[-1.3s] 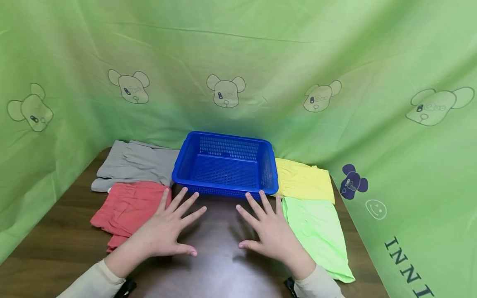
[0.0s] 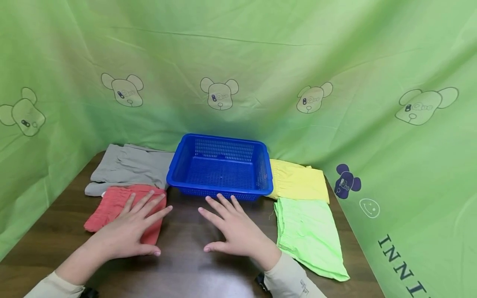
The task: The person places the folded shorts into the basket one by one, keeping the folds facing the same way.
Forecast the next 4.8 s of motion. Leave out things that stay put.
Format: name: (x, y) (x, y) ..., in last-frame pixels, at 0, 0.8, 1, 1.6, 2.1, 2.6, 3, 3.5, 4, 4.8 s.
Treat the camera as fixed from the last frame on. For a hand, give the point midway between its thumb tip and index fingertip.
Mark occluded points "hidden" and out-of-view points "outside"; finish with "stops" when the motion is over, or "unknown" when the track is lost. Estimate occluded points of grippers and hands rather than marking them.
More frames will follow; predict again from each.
coral red folded shorts: (125, 216) (125, 216) (125, 216) (125, 216) (125, 216) (125, 216) (133, 219) (134, 219) (135, 220) (146, 224)
left hand: (170, 231) (152, 225) (147, 222) (131, 213) (125, 213) (125, 215) (127, 216) (128, 218) (129, 220) (140, 222)
right hand: (205, 231) (173, 226) (165, 227) (151, 227) (147, 232) (137, 237) (140, 241) (143, 242) (144, 244) (153, 248)

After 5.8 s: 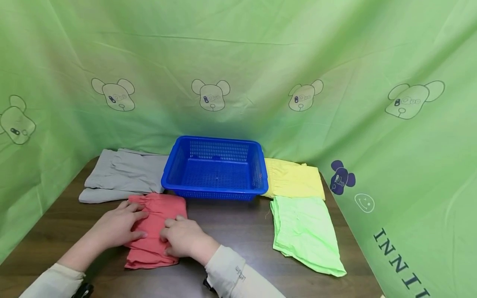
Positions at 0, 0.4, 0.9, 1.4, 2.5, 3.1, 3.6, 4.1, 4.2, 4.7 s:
coral red folded shorts: (154, 228) (159, 229) (166, 229) (174, 230) (189, 231) (198, 231) (206, 231) (214, 232) stops
left hand: (150, 227) (155, 228) (163, 229) (170, 228) (183, 230) (191, 230) (198, 231) (207, 231) stops
right hand: (167, 251) (173, 251) (181, 251) (189, 252) (205, 252) (214, 252) (222, 251) (231, 252) (234, 252) (236, 254)

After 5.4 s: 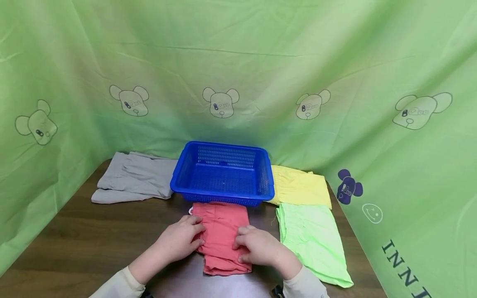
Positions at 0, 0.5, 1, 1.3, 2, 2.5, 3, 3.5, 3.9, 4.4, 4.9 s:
left hand: (207, 237) (206, 239) (204, 233) (204, 231) (202, 227) (198, 221) (196, 222) (201, 233) (204, 229) (206, 226) (209, 221)
right hand: (241, 258) (241, 258) (241, 255) (241, 249) (250, 236) stops

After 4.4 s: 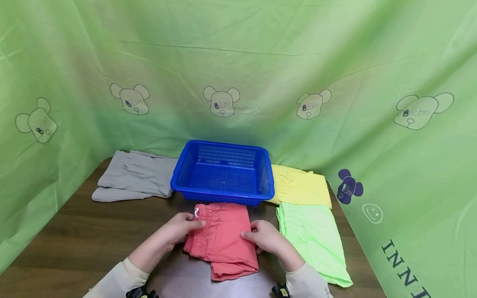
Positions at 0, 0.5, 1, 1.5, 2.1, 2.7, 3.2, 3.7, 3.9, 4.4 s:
left hand: (206, 225) (210, 220) (209, 219) (208, 218) (208, 217) (210, 217) (210, 215) (208, 212) stops
right hand: (248, 237) (249, 237) (248, 237) (248, 235) (248, 229) (245, 228) (246, 226) stops

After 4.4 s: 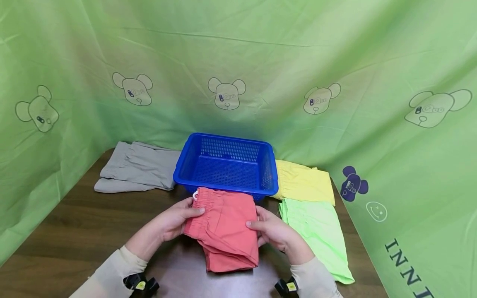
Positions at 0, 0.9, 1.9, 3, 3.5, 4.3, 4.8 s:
coral red folded shorts: (224, 227) (224, 223) (228, 211) (227, 182) (228, 170) (228, 158) (228, 154)
left hand: (209, 206) (206, 204) (209, 193) (208, 165) (209, 152) (212, 141) (212, 138)
right hand: (249, 219) (251, 213) (256, 202) (254, 176) (255, 164) (254, 153) (253, 150)

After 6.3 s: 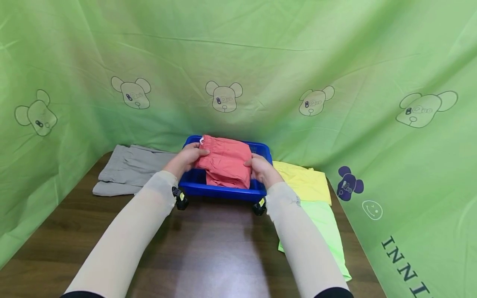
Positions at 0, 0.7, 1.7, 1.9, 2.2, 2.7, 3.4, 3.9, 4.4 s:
coral red folded shorts: (225, 161) (225, 163) (226, 167) (226, 168) (226, 168) (224, 172) stops
left hand: (213, 149) (212, 153) (214, 158) (213, 159) (213, 159) (210, 167) (208, 171) (207, 171) unknown
right hand: (247, 159) (246, 163) (247, 169) (248, 170) (248, 172) (249, 173) (248, 179) stops

